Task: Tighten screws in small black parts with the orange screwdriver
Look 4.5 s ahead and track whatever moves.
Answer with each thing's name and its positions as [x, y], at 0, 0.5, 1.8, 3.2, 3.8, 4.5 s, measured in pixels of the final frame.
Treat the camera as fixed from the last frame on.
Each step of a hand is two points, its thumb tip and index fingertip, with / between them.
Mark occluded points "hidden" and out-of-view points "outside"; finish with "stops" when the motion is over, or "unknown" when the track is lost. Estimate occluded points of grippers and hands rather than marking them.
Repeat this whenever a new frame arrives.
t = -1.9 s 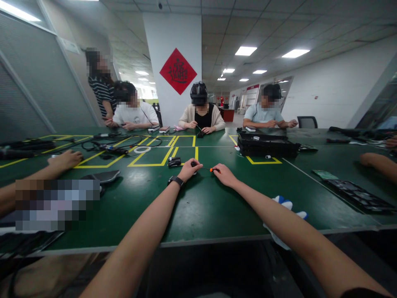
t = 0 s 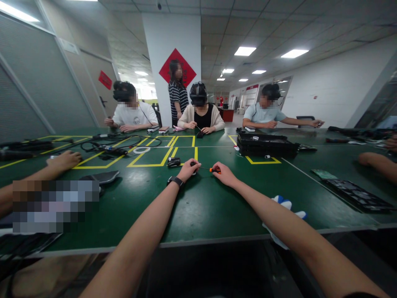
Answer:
left hand: [201, 164]/[199, 165] [201, 164]/[199, 165] [195, 158]/[199, 164] [201, 164]/[199, 165] stops

